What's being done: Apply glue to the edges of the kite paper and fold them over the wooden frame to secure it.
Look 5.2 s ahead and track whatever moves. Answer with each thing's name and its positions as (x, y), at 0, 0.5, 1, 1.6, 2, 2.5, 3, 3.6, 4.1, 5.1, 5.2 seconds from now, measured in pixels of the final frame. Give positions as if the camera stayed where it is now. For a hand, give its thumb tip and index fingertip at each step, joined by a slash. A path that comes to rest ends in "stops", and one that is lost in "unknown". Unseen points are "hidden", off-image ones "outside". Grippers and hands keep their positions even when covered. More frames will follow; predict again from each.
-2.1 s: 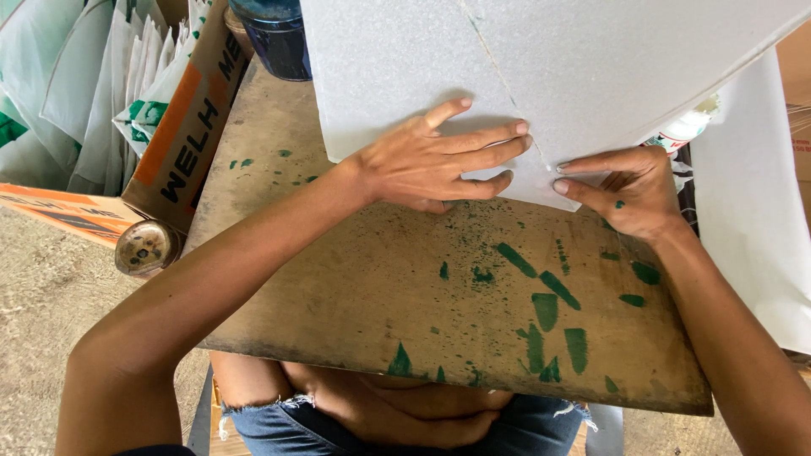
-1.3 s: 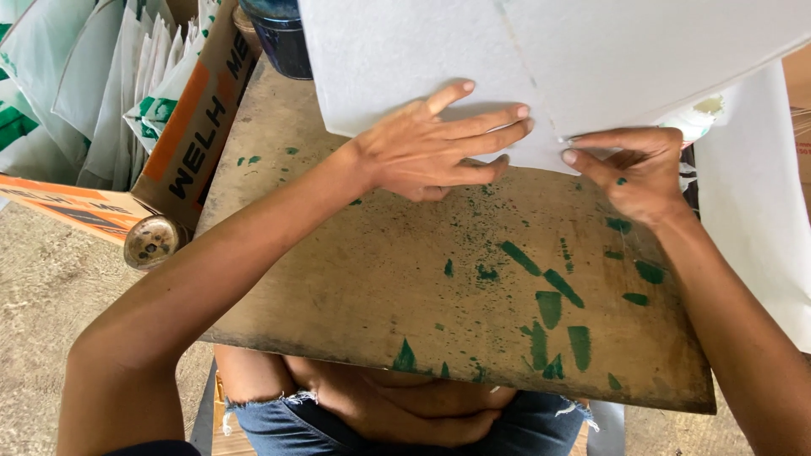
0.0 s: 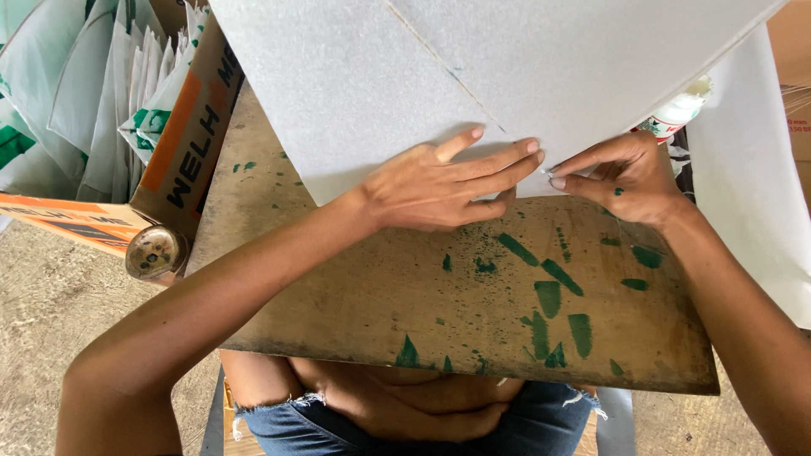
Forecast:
white paper kite with bamboo frame: (463, 73) (461, 92) (457, 104) (462, 109) (462, 111) (462, 113) (458, 113) (455, 110) (455, 111) (459, 109) (463, 110)
left hand: (481, 188)/(491, 194) (490, 200)/(513, 193) (460, 258)/(522, 197) (466, 271)/(516, 209) (471, 278)/(523, 222) (469, 281)/(521, 225) (473, 280)/(519, 227) (466, 279)/(515, 229) (464, 287)/(514, 237) (470, 264)/(477, 246) (468, 262)/(478, 245)
right hand: (553, 186)/(553, 171) (559, 204)/(556, 185) (559, 207)/(557, 185) (561, 213)/(556, 193) (562, 215)/(555, 192) (558, 218)/(549, 198) (571, 211)/(569, 172) (536, 176)/(537, 147) (459, 102)/(458, 68) (486, 182)/(472, 166) (492, 195)/(475, 182)

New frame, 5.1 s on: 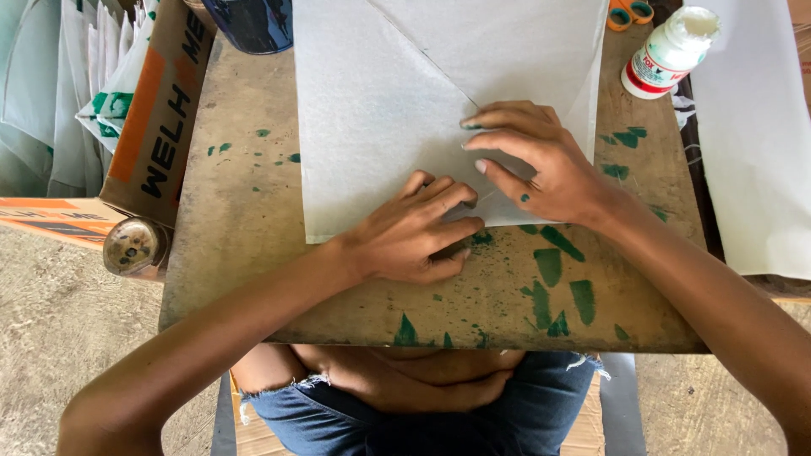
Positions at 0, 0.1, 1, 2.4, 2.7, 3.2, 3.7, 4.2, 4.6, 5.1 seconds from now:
white paper kite with bamboo frame: (446, 82) (451, 84) (464, 106) (471, 123) stops
left hand: (467, 251)/(474, 231) (466, 249)/(474, 231) (498, 245)/(516, 214) (515, 281)/(532, 226) (524, 303)/(546, 229) (513, 298)/(539, 234) (459, 299)/(485, 238) (434, 302)/(461, 243) (409, 311)/(438, 253) (396, 309)/(420, 256)
right hand: (480, 162)/(463, 146) (487, 176)/(468, 163) (559, 221)/(543, 204) (577, 271)/(560, 236) (577, 270)/(560, 233) (579, 267)/(564, 236) (566, 253)/(551, 240) (515, 266)/(497, 245) (489, 269)/(466, 248) (477, 272)/(455, 253)

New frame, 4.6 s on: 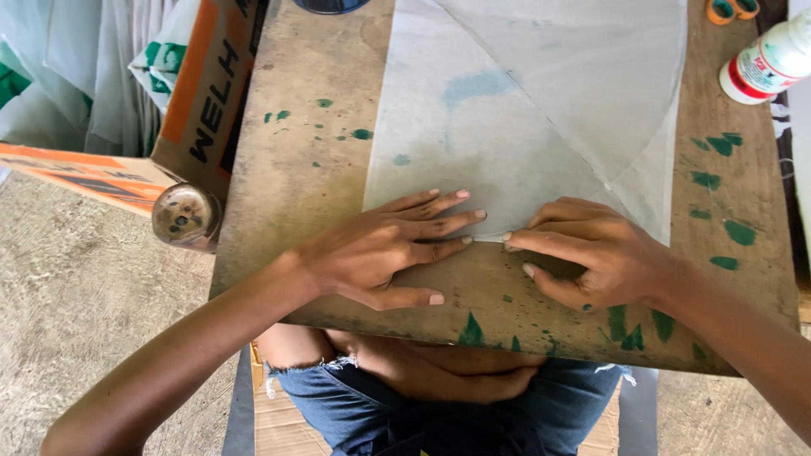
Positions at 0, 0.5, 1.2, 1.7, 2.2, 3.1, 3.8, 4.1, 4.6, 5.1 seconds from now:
left hand: (439, 302)/(474, 242) (426, 299)/(453, 244) (422, 277)/(430, 254) (416, 274)/(442, 248) (445, 290)/(472, 252) (529, 289)/(513, 267) (564, 294)/(566, 264) (579, 298)/(573, 265) (591, 306)/(608, 266) (599, 288)/(604, 265)
right hand: (528, 265)/(508, 241) (514, 267)/(496, 245) (503, 287)/(470, 262) (509, 282)/(475, 249) (535, 277)/(511, 248) (624, 282)/(596, 258) (640, 283)/(618, 264) (656, 284)/(639, 261) (659, 287)/(645, 258) (669, 276)/(666, 251)

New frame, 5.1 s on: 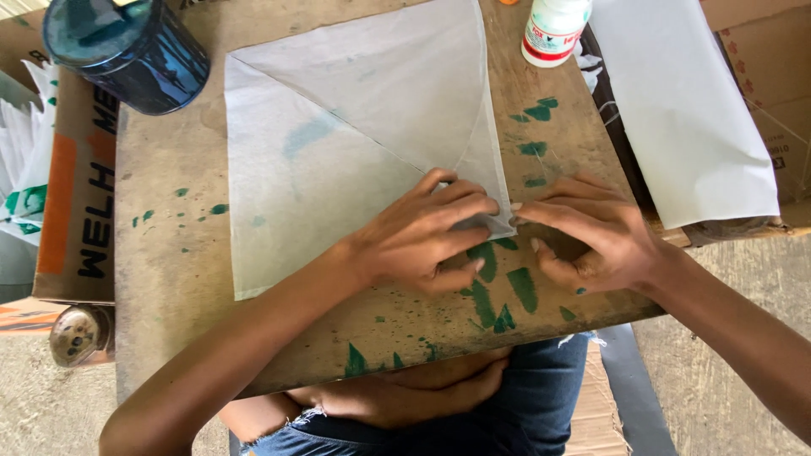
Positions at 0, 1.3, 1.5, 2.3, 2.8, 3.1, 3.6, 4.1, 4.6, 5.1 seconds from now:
white paper kite with bamboo frame: (365, 134) (365, 134) (365, 134) (365, 134) (377, 122) (379, 124) (376, 124) (369, 125) stops
left hand: (479, 261)/(484, 239) (490, 220)/(488, 215) (472, 150)/(478, 146) (463, 43)/(486, 62) (467, 48)/(497, 70) (472, 57)/(498, 76) (474, 54)/(490, 74) (476, 54)/(481, 74) (479, 51)/(481, 73) (486, 54)/(486, 74)
right hand: (541, 230)/(521, 210) (530, 198)/(518, 151) (525, 181)/(511, 141) (510, 90)/(501, 51) (515, 66)/(505, 47) (515, 57)/(509, 36) (508, 59)/(509, 38) (506, 66)/(505, 45) (500, 68)/(499, 45) (503, 76)/(501, 47)

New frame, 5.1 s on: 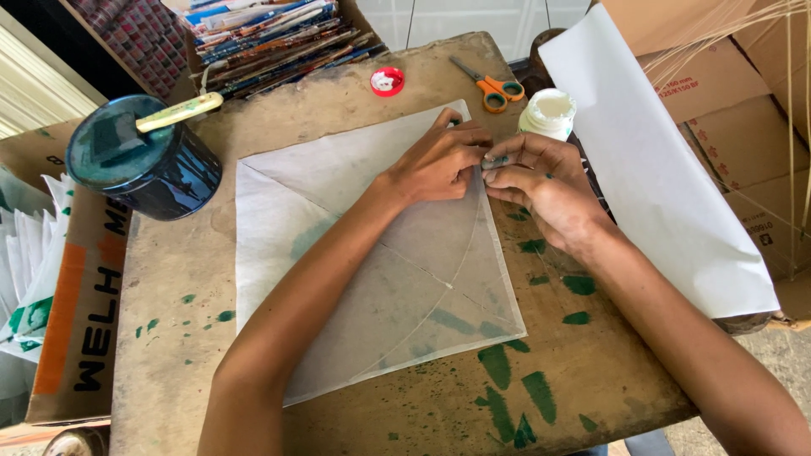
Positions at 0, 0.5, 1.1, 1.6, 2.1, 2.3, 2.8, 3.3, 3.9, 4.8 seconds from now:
white paper kite with bamboo frame: (371, 238) (363, 240) (378, 264) outside (168, 447) (174, 425) (306, 343) (358, 308) (383, 285) (378, 264)
left hand: (474, 157)/(475, 174) (467, 155)/(474, 171) (469, 135)/(470, 157) (363, 57)/(417, 88) outside outside (176, 63)/(163, 52) (320, 93)/(308, 81) (411, 131)/(421, 128) (406, 121)/(422, 128)
right hand: (491, 181)/(486, 157) (499, 183)/(495, 163) (492, 193)/(488, 173) (433, 87)/outside (364, 72)/outside (369, 103)/outside (361, 139)/(347, 57) (429, 181)/(431, 123) (464, 189)/(473, 168) (475, 194)/(484, 163)

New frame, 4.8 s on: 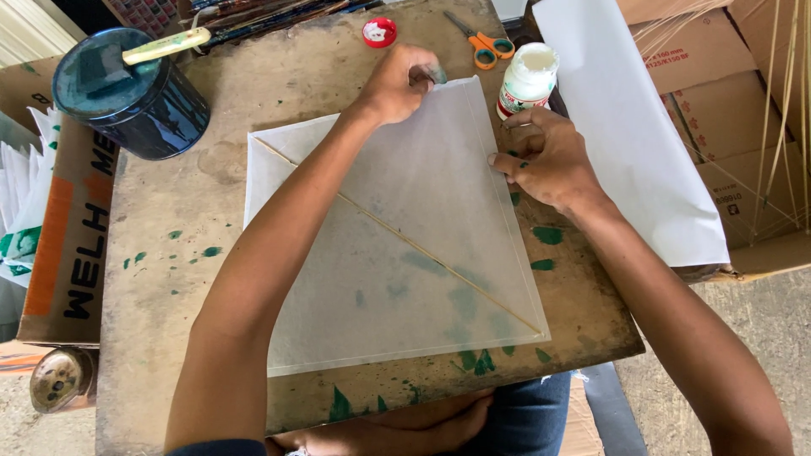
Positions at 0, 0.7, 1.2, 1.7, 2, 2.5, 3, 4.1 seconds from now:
white paper kite with bamboo frame: (390, 228) (381, 228) (368, 221) (368, 219) (379, 220) (386, 220) stops
left hand: (422, 81)/(438, 89) (410, 82)/(433, 90) (403, 80)/(432, 86) (400, 81)/(431, 84) (405, 78)/(432, 84) (412, 81)/(441, 86) (417, 84)/(434, 85) (435, 75)/(440, 59)
right hand: (492, 161)/(503, 130) (510, 154)/(506, 123) (540, 223)/(502, 158) (544, 210)/(519, 170) (520, 187)/(519, 137) (493, 198)/(485, 160) (494, 203)/(484, 165) (503, 195)/(500, 168)

